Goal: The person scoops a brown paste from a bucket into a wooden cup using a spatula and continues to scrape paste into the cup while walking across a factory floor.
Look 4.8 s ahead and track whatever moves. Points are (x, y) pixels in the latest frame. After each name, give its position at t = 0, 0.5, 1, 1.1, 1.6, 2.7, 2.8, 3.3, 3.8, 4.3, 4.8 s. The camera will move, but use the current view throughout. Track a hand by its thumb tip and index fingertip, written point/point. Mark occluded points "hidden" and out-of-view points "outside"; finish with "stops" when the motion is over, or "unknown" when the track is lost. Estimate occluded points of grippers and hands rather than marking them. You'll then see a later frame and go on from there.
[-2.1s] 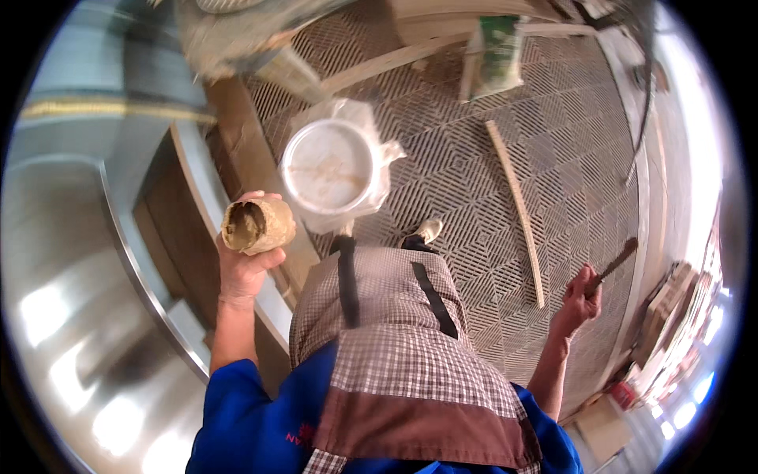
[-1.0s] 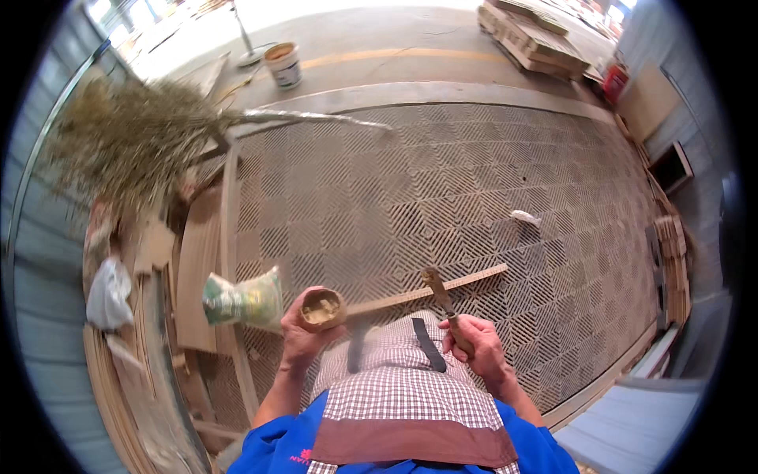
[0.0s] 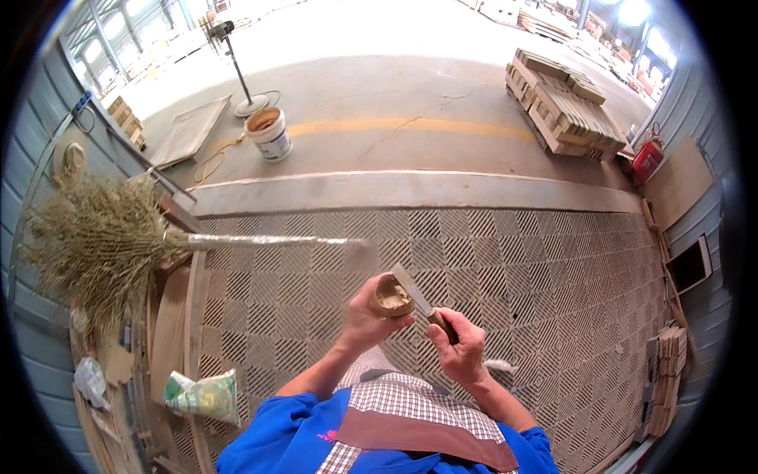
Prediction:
small brown cup of paste: (392, 296) (410, 156) (405, 87) (406, 85) (389, 47) (321, 16) (319, 17) (292, 16) (266, 17) (245, 21) (218, 32)
metal spatula with wooden handle: (424, 306) (439, 147) (459, 75) (447, 64) (407, 42) (327, 10) (326, 10) (305, 8) (272, 12) (247, 16) (223, 26)
left hand: (414, 318)/(398, 279) (424, 167)/(408, 145) (421, 95)/(409, 88) (419, 91)/(407, 84) (398, 50)/(388, 44) (327, 17)/(318, 16) (325, 16)/(316, 16) (298, 14)/(291, 16) (271, 15)/(263, 18) (249, 19)/(243, 22) (221, 30)/(216, 33)
right hand: (428, 326)/(436, 310) (449, 160)/(450, 147) (466, 78)/(464, 79) (454, 66)/(450, 71) (409, 39)/(409, 45) (330, 7)/(331, 11) (329, 7)/(330, 11) (307, 6)/(309, 7) (276, 11)/(276, 9) (250, 16)/(250, 15) (226, 26)/(225, 24)

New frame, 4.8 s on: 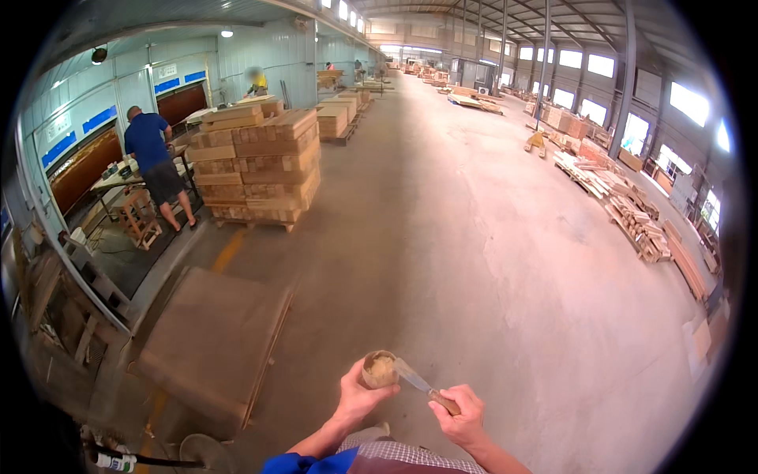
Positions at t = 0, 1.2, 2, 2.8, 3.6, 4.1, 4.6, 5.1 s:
small brown cup of paste: (380, 370) (430, 153) (431, 125) (447, 105) (444, 99) (435, 92) stops
metal spatula with wooden handle: (426, 387) (448, 151) (447, 120) (450, 102) (450, 98) (442, 94) (440, 91) (434, 84)
left hand: (398, 386)/(382, 358) (439, 156)/(432, 153) (437, 127)/(432, 125) (450, 106)/(447, 105) (446, 100)/(444, 98) (437, 93)/(434, 91) (435, 91)/(433, 89) (432, 89)/(430, 87)
right hand: (432, 404)/(443, 394) (451, 154)/(453, 149) (452, 120)/(450, 122) (452, 103)/(451, 100) (452, 98)/(451, 99) (445, 93)/(444, 94) (441, 91)/(441, 90) (437, 84)/(436, 84)

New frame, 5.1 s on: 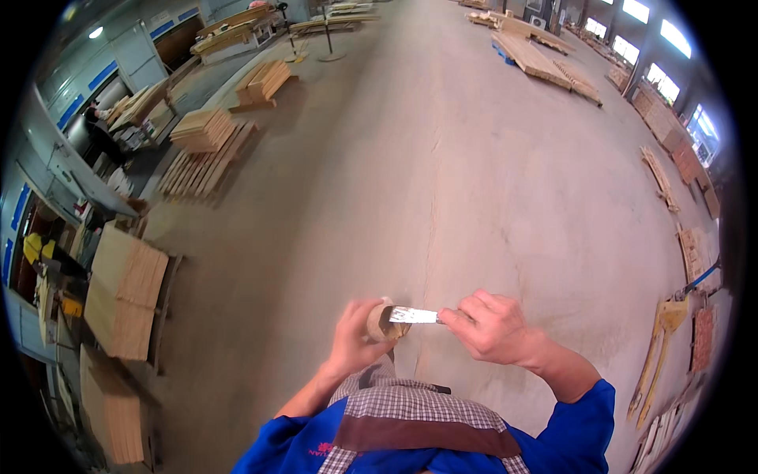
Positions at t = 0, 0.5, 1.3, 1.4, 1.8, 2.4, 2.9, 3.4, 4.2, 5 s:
small brown cup of paste: (388, 322) (433, 130) (424, 38) (425, 33) (415, 27) (404, 12) (404, 3) outside outside outside
metal spatula with wooden handle: (430, 316) (455, 108) (436, 26) (435, 22) (423, 17) (409, 7) outside outside outside outside
left hand: (393, 336)/(383, 302) (434, 140)/(431, 120) (424, 42)/(421, 34) (425, 37)/(422, 29) (416, 29)/(413, 25) (407, 12)/(405, 12) (407, 3)/(404, 3) outside outside outside
right hand: (465, 323)/(453, 313) (470, 113)/(465, 108) (440, 25)/(440, 27) (438, 22)/(436, 22) (429, 18)/(425, 16) (414, 8)/(411, 6) outside outside stops

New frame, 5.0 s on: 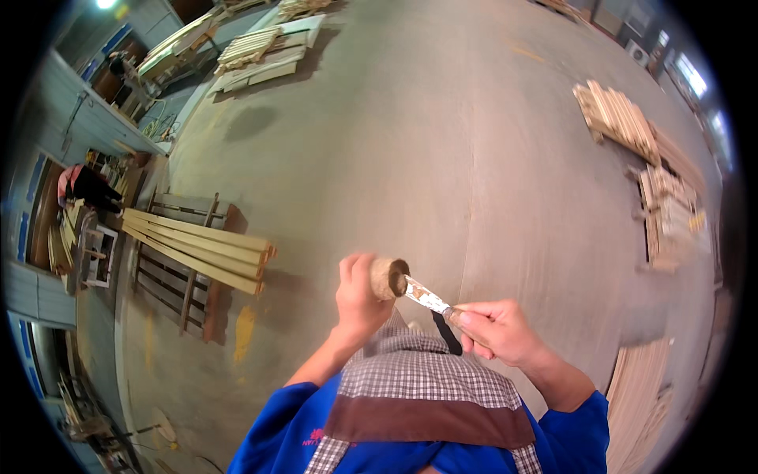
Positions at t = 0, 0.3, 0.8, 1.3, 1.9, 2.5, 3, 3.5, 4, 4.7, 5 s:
small brown cup of paste: (390, 278) (402, 140) (430, 36) outside outside outside outside outside outside outside outside
metal spatula with wooden handle: (442, 307) (428, 131) (451, 28) outside outside outside outside outside outside outside outside
left hand: (390, 284)/(376, 255) (414, 152)/(399, 130) (441, 40)/(429, 34) outside outside outside outside outside outside outside outside
right hand: (462, 316)/(450, 323) (450, 148)/(438, 131) (463, 35)/(456, 28) outside outside outside outside outside outside outside outside

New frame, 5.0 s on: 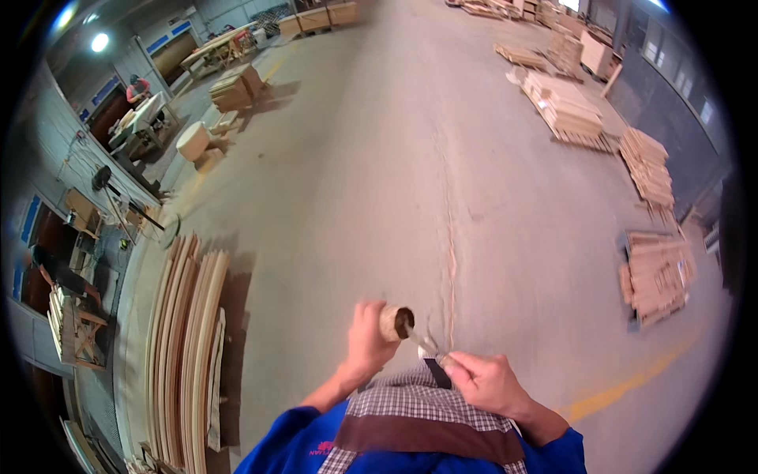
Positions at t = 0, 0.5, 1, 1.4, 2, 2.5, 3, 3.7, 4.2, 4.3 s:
small brown cup of paste: (397, 324) (365, 155) (343, 69) (298, 69) (324, 24) (308, 18) (309, 13) (291, 16) (283, 14) (282, 14)
metal spatula with wooden handle: (432, 352) (392, 132) (404, 53) (346, 25) (343, 11) (324, 13) (315, 7) (294, 8) (288, 7) (287, 7)
left hand: (392, 332)/(383, 304) (378, 159)/(363, 149) (352, 71)/(344, 69) (308, 68)/(298, 70) (329, 23)/(323, 23) (314, 17)/(307, 17) (311, 13)/(307, 12) (294, 15)/(290, 16) (285, 13)/(282, 14) (285, 13)/(281, 14)
right hand: (450, 367)/(449, 360) (410, 135)/(401, 128) (410, 52)/(406, 56) (351, 25)/(350, 24) (344, 12)/(344, 9) (330, 12)/(326, 10) (320, 5)/(317, 4) (298, 6)/(296, 6) (290, 6)/(290, 6) (290, 6)/(289, 6)

